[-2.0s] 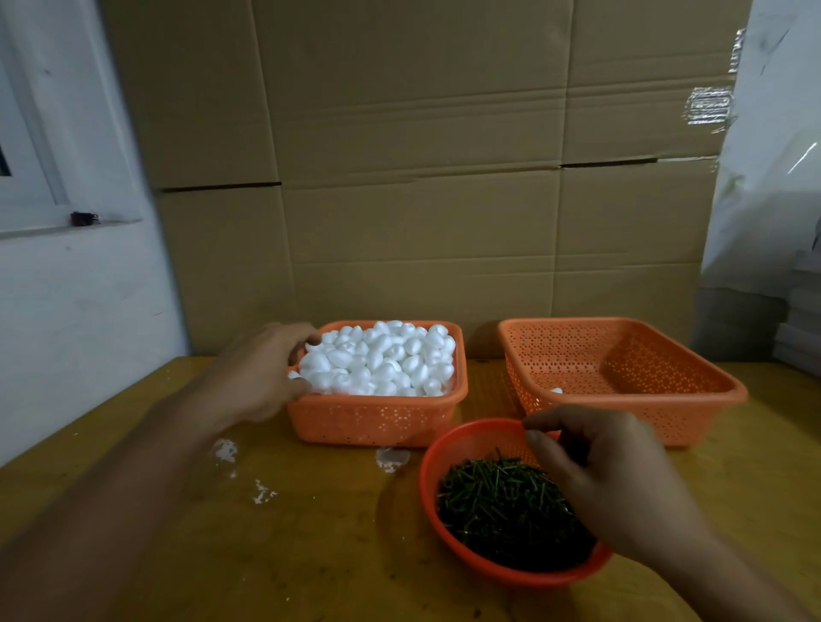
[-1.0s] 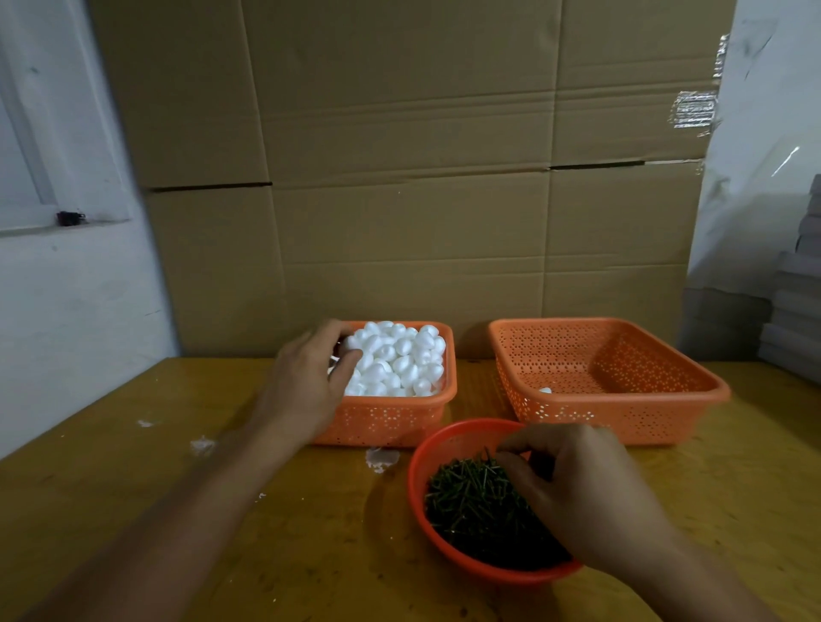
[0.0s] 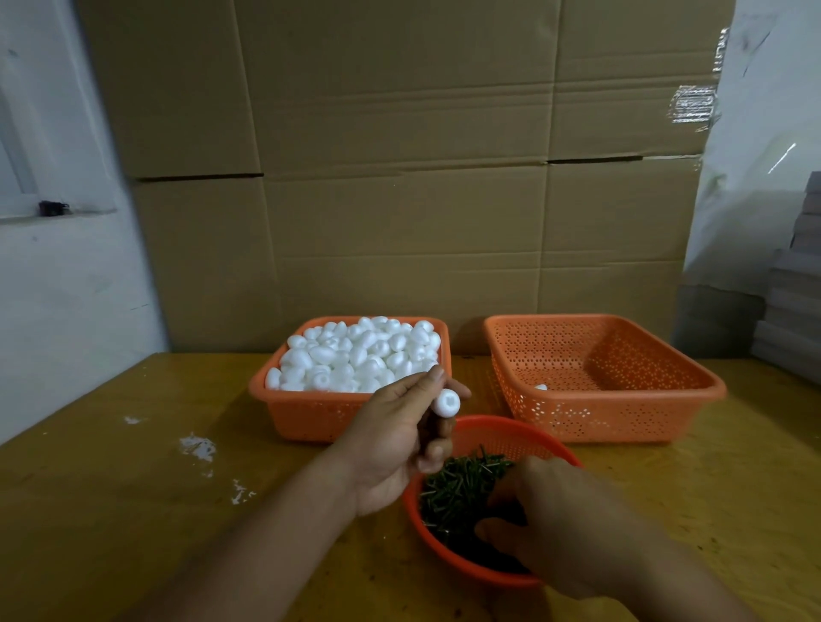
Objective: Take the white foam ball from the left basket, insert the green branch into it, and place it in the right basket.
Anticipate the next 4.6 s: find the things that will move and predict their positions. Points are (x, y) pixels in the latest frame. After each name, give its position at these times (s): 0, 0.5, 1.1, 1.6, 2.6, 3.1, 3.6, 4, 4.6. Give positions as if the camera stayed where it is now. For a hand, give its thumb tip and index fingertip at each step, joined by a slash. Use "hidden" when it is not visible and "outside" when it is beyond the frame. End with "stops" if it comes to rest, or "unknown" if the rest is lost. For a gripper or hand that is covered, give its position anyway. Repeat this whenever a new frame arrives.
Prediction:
white foam ball: (446, 403) (449, 401) (450, 405) (459, 412) (472, 424) (479, 400) stops
green branch: hidden hidden (486, 449) (488, 411) (484, 424) (496, 417) (496, 415) hidden hidden
left hand: (447, 370)/(470, 398) (459, 402)/(459, 405) (461, 393)/(463, 413) (468, 385)/(461, 423) (487, 409)/(472, 422) (488, 409)/(496, 412) (485, 398)/(495, 408) (486, 395)/(496, 407) (495, 393)/(489, 408)
right hand: (471, 517)/(492, 509) (484, 500)/(496, 507) (487, 441)/(499, 451) (517, 419)/(500, 412) (486, 438)/(475, 424) (496, 425)/(493, 428) (497, 419)/(495, 426) (498, 418)/(495, 424) (495, 419)/(491, 431)

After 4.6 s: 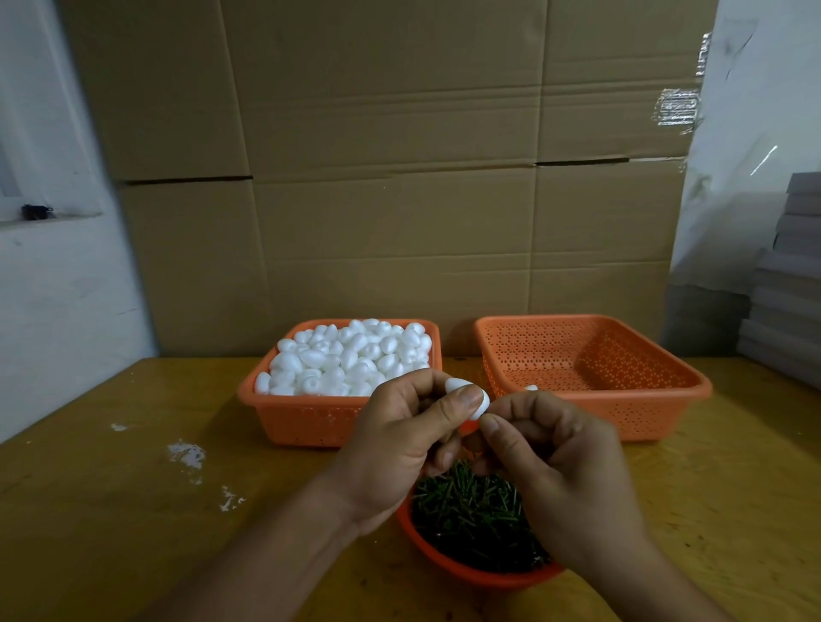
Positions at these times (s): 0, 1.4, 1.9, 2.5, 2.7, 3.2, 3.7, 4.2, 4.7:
white foam ball: (470, 398) (523, 371) hidden hidden hidden hidden hidden hidden hidden
white foam ball: hidden hidden hidden hidden hidden hidden hidden (334, 362) (405, 385)
left hand: (482, 396)/(477, 410) (483, 403)/(479, 415) (480, 417)/(485, 421) (470, 411)/(452, 448) (480, 425)/(452, 439) (346, 381)/(362, 370) (306, 378)/(334, 364) (331, 370)/(335, 360) (413, 392)/(404, 385)
right hand: (483, 421)/(479, 433) (516, 360)/(553, 364) (548, 377)/(551, 374) (549, 350)/(530, 360) (528, 384)/(508, 367) (490, 440)/(477, 410) (485, 445)/(473, 420) (481, 450)/(470, 426) (468, 511)/(470, 480)

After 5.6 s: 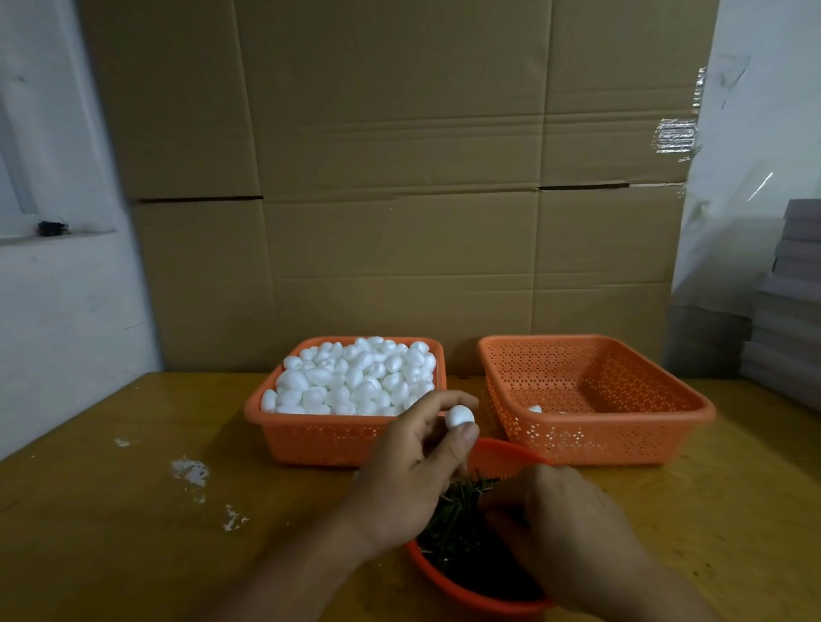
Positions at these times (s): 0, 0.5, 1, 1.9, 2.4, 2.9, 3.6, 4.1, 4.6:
white foam ball: (459, 418) (441, 413) (455, 422) (461, 430) (465, 433) (472, 432) (471, 410) (467, 407) (523, 354)
green branch: hidden (492, 448) (477, 455) (474, 441) (474, 447) (478, 446) hidden hidden (532, 372)
left hand: (479, 426)/(485, 407) (439, 393)/(458, 418) (451, 395)/(468, 431) (462, 397)/(473, 441) (468, 400)/(472, 442) (478, 404)/(489, 437) (489, 416)/(490, 447) (489, 413)/(487, 449) (500, 435)/(497, 482)
right hand: (478, 509)/(464, 493) (496, 444)/(489, 439) (482, 462)/(495, 457) (476, 453)/(481, 455) (475, 460)/(472, 462) (473, 458)/(472, 458) (479, 450)/(478, 458) (478, 449)/(476, 464) (534, 373)/(536, 385)

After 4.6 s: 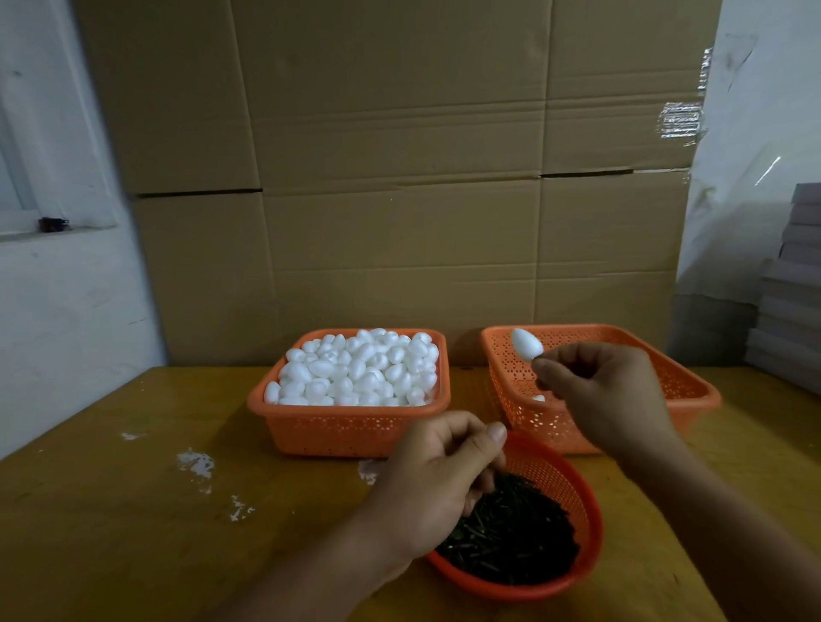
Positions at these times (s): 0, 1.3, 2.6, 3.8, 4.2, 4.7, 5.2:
white foam ball: hidden hidden hidden (442, 391) (462, 410) (475, 406) (462, 415)
left hand: (503, 423)/(501, 469) (533, 452)/(498, 508) (354, 400)/(353, 388) (441, 376)/(441, 384) (482, 415)/(485, 411) (474, 388)/(493, 412) (462, 390)/(478, 418)
right hand: (537, 362)/(539, 373) (561, 354)/(557, 378) (530, 448)/(517, 423) (505, 481)/(497, 473) (480, 532)/(497, 512) (493, 506)/(494, 509) (505, 458)/(520, 470)

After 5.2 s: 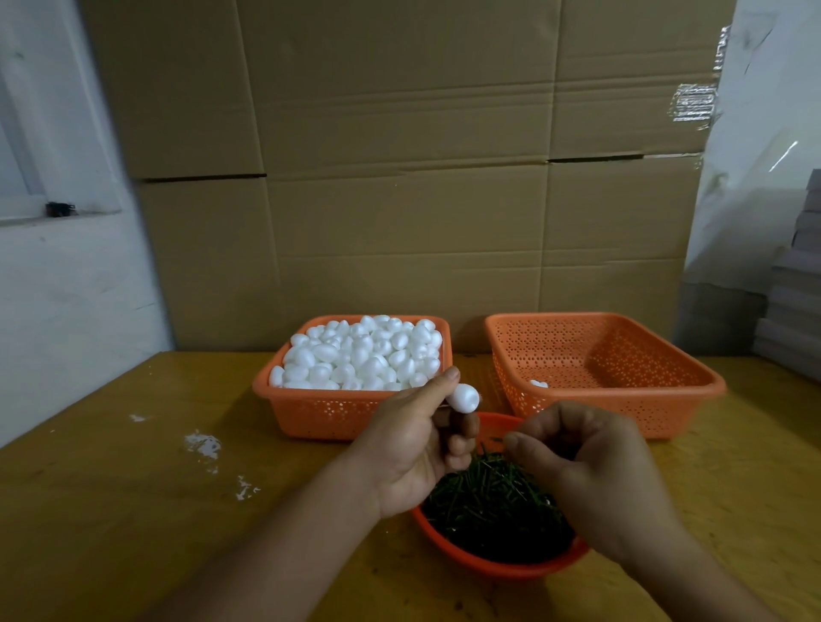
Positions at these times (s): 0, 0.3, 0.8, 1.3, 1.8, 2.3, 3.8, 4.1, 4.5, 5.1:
white foam ball: (464, 399) (469, 404) (481, 414) (491, 413) (505, 401) (506, 396) (515, 354) (545, 341) (542, 375) hidden
green branch: (498, 439) (505, 419) (495, 424) (500, 426) hidden hidden (523, 376) hidden hidden hidden
left hand: (465, 374)/(480, 402) (472, 375)/(481, 410) (483, 380)/(491, 419) (497, 377)/(494, 420) (510, 382)/(522, 414) (513, 376)/(502, 418) (495, 367)/(504, 404) (555, 438)/(517, 496) (560, 474)/(521, 494) (555, 473)/(513, 493)
right hand: (506, 441)/(521, 453) (514, 431)/(515, 414) (503, 443)/(493, 429) (500, 441)/(496, 434) (507, 424)/(503, 433) (506, 424)/(498, 437) (522, 383)/(522, 392) (548, 347)/(564, 364) (545, 376)/(573, 374) (564, 358)/(563, 370)

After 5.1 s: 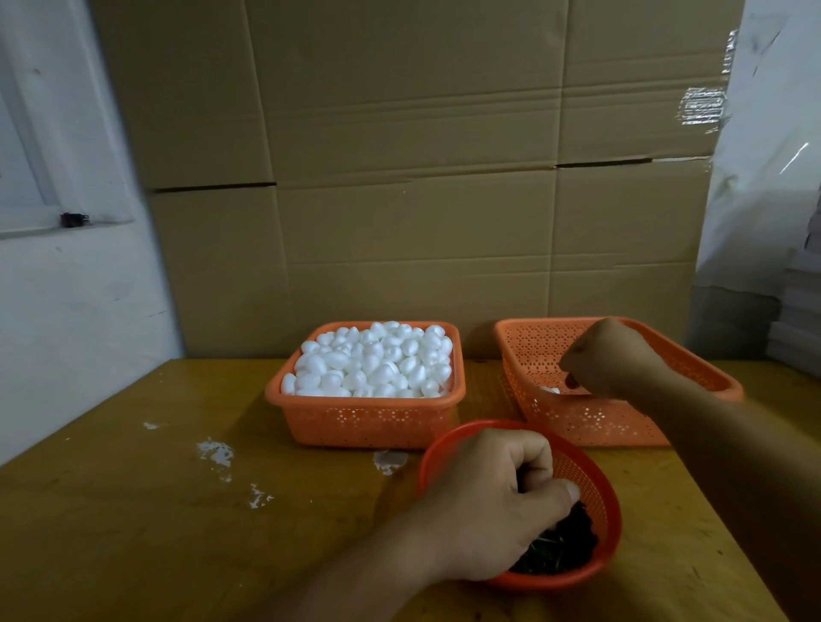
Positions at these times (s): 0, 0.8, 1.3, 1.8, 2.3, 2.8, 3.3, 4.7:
white foam ball: hidden hidden hidden hidden (392, 343) (445, 378) (478, 407) (471, 402)
left hand: (575, 482)/(534, 503) (384, 367)/(385, 362) (379, 376)/(393, 358) (388, 372)/(379, 375) (388, 344)/(387, 334) (444, 371)/(462, 377) (489, 421)/(501, 397) (475, 380)/(480, 409)
right hand: (577, 364)/(576, 376) (518, 448)/(507, 441) (512, 457)/(501, 452) (512, 461)/(501, 456) (511, 463)/(500, 457) (508, 486)/(506, 494) (497, 529)/(529, 530) (510, 432)/(531, 482)

